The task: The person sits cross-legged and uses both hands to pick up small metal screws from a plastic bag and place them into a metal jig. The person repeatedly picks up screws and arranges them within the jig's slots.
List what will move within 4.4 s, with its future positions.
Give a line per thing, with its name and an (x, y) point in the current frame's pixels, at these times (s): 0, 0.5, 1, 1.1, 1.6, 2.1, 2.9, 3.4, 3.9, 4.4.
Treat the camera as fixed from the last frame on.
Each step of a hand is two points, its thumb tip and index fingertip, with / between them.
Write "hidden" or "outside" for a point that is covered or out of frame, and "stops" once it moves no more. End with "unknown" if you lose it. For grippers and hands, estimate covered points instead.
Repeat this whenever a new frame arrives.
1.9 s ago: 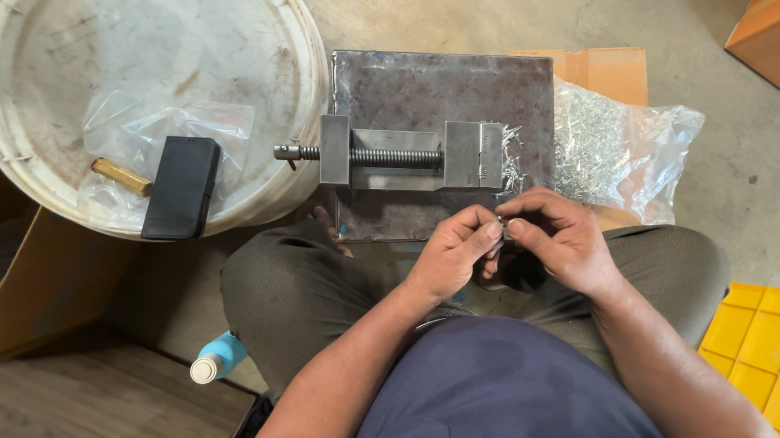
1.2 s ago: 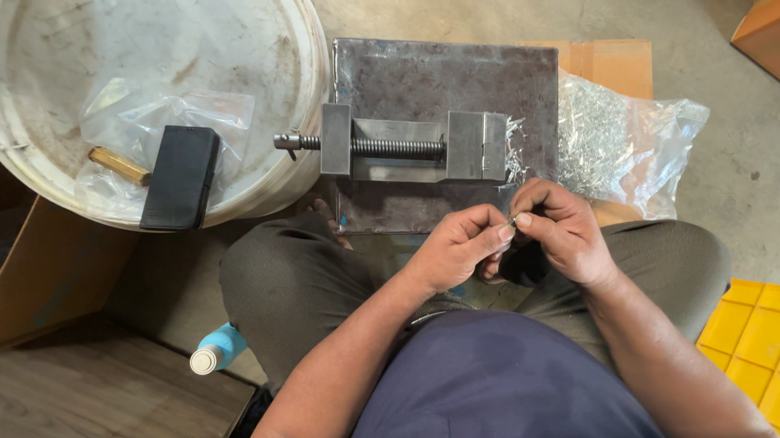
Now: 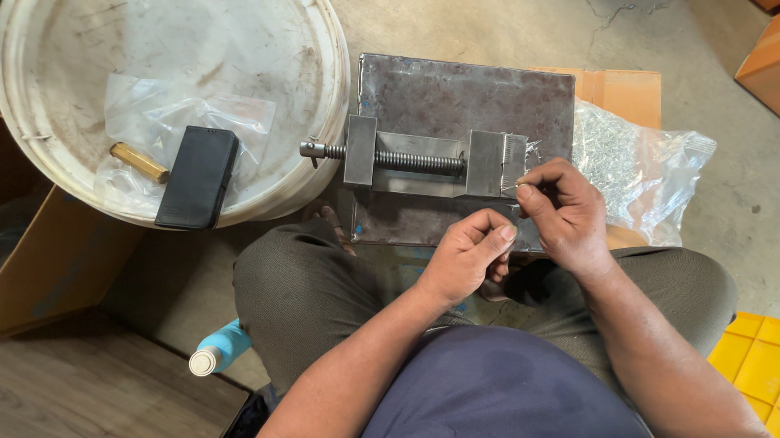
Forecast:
small bunch of metal screws: (512, 231) (504, 217) (499, 218) (501, 216) (492, 212) (503, 220) (491, 212) (495, 212) (496, 213) (487, 202)
small silver screw: (511, 187) (517, 226) (506, 236) (507, 235) (518, 212) (514, 233) (512, 190) (507, 188) (508, 183) hidden
left hand: (509, 228)/(509, 241) (493, 220)/(500, 230) (493, 220)/(498, 227) (497, 222)/(499, 227) (491, 219)/(494, 221) (494, 223)/(499, 226) (486, 216)/(491, 222) (490, 218)/(495, 222) (491, 218)/(497, 224) (481, 209)/(488, 213)
right hand: (522, 189)/(525, 186) (532, 228)/(528, 222) (517, 240)/(514, 238) (520, 239)/(513, 239) (534, 221)/(527, 220) (536, 225)/(525, 238) (530, 196)/(530, 193) (521, 191)/(525, 187) (518, 187)/(522, 181) (513, 235)/(512, 218)

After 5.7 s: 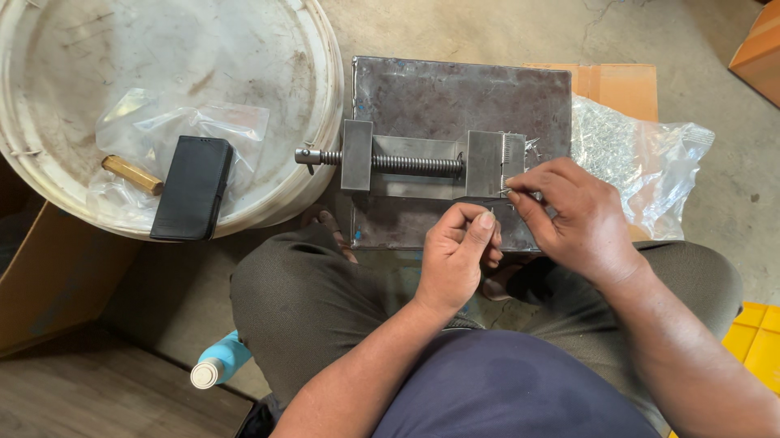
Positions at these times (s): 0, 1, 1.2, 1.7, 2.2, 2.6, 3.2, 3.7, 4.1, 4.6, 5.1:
small bunch of metal screws: (491, 212) (438, 199) (440, 200) (443, 197) (435, 199) (487, 213) (523, 235) (511, 227) (492, 216) stops
small silver screw: (505, 191) (469, 221) (469, 221) (469, 221) (465, 231) (502, 245) (534, 236) (517, 245) (513, 238) (511, 173) (504, 173)
left hand: (486, 217)/(493, 224) (437, 206)/(441, 211) (440, 207)/(445, 211) (441, 205)/(446, 209) (435, 207)/(440, 211) (486, 220)/(482, 227) (523, 240)/(520, 237) (510, 231)/(502, 235) (492, 222)/(490, 229) (485, 221)/(487, 230) (485, 220)/(488, 228)
right hand: (516, 195)/(517, 184) (489, 237)/(490, 224) (479, 244)/(484, 221) (471, 247)/(473, 222) (469, 257)/(465, 240) (508, 245)/(506, 242) (530, 238)/(521, 245) (508, 252)/(507, 241) (519, 236)/(525, 230) (519, 174)/(523, 166) (511, 179)/(513, 171)

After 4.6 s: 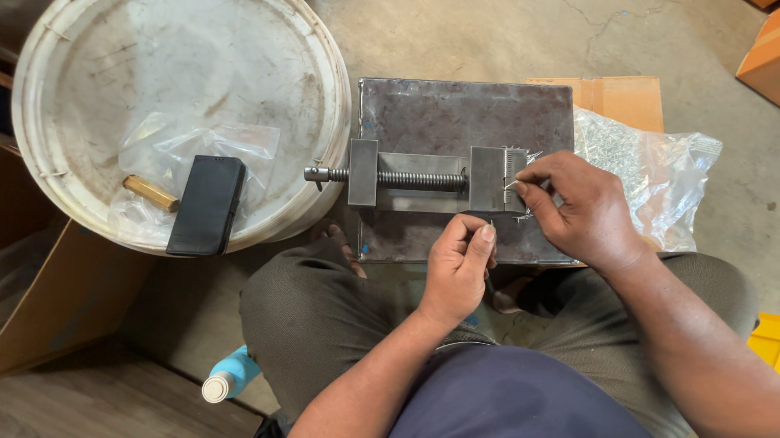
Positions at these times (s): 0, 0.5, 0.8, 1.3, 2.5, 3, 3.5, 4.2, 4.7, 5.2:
small bunch of metal screws: (492, 223) (493, 223) (490, 222) (453, 214) (508, 239) (501, 234) (479, 220) (498, 229) hidden hidden
small silver screw: hidden hidden hidden hidden (514, 249) (510, 243) (510, 198) hidden hidden hidden
small silver screw: hidden hidden hidden hidden hidden hidden hidden hidden (510, 242) (509, 192)
left hand: (490, 231)/(492, 240) (490, 230)/(493, 238) (488, 230)/(492, 238) (451, 220)/(456, 226) (504, 244)/(502, 249) (495, 240)/(498, 244) (477, 225)/(483, 235) (487, 233)/(494, 243) (495, 239)/(501, 253) (486, 224)/(471, 232)
right hand: (521, 186)/(525, 178) (513, 190)/(515, 182) (509, 194)/(511, 183) (524, 198)/(525, 189) (516, 251)/(524, 244) (520, 243)/(524, 237) (520, 205)/(524, 195) (527, 224)/(525, 207) (517, 245)/(516, 238) (520, 192)/(525, 186)

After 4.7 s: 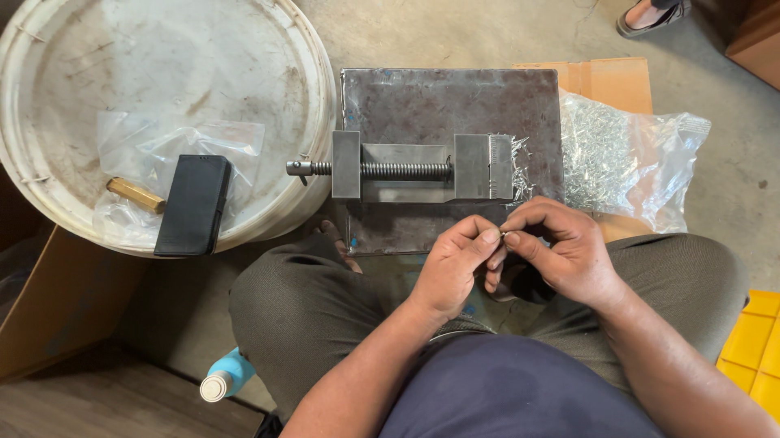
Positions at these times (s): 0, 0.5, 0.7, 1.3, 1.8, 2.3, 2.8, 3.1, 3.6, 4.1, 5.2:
small silver screw: (503, 234) (501, 183) (499, 183) (502, 189) (461, 233) (461, 233) (461, 233) (466, 236) (516, 231) (517, 233) (499, 186)
left hand: (488, 232)/(495, 245) (480, 216)/(465, 225) (469, 207)/(454, 216) (474, 213)/(458, 221) (424, 196)/(423, 202) (441, 207)/(438, 212) (444, 207)/(441, 212) (451, 210)/(448, 216) (508, 236)/(517, 250) (507, 240)/(512, 250) (495, 212)/(446, 216)
right hand: (511, 237)/(510, 230) (513, 183)/(518, 176) (511, 184)/(515, 178) (509, 192)/(511, 179) (472, 241)/(471, 228) (467, 238)/(470, 230) (470, 246)/(468, 225) (473, 243)/(472, 234) (524, 233)/(522, 228) (526, 237)/(522, 235) (509, 188)/(514, 180)

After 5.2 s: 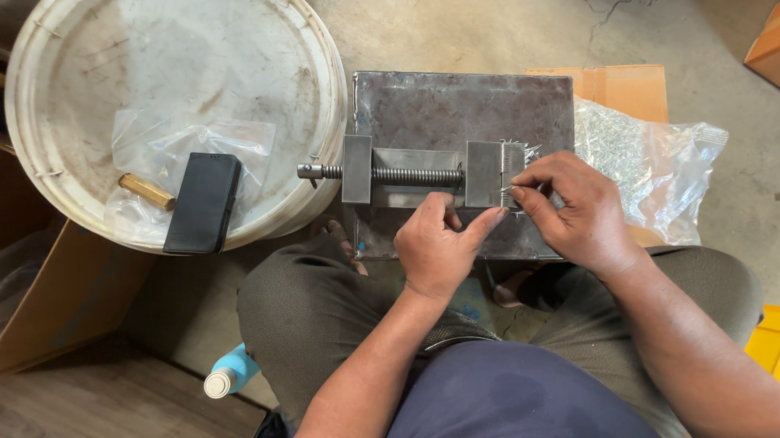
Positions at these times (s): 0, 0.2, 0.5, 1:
right hand: (518, 190)/(523, 182) (516, 194)/(517, 181) (512, 197)/(511, 182) (533, 219)/(533, 208)

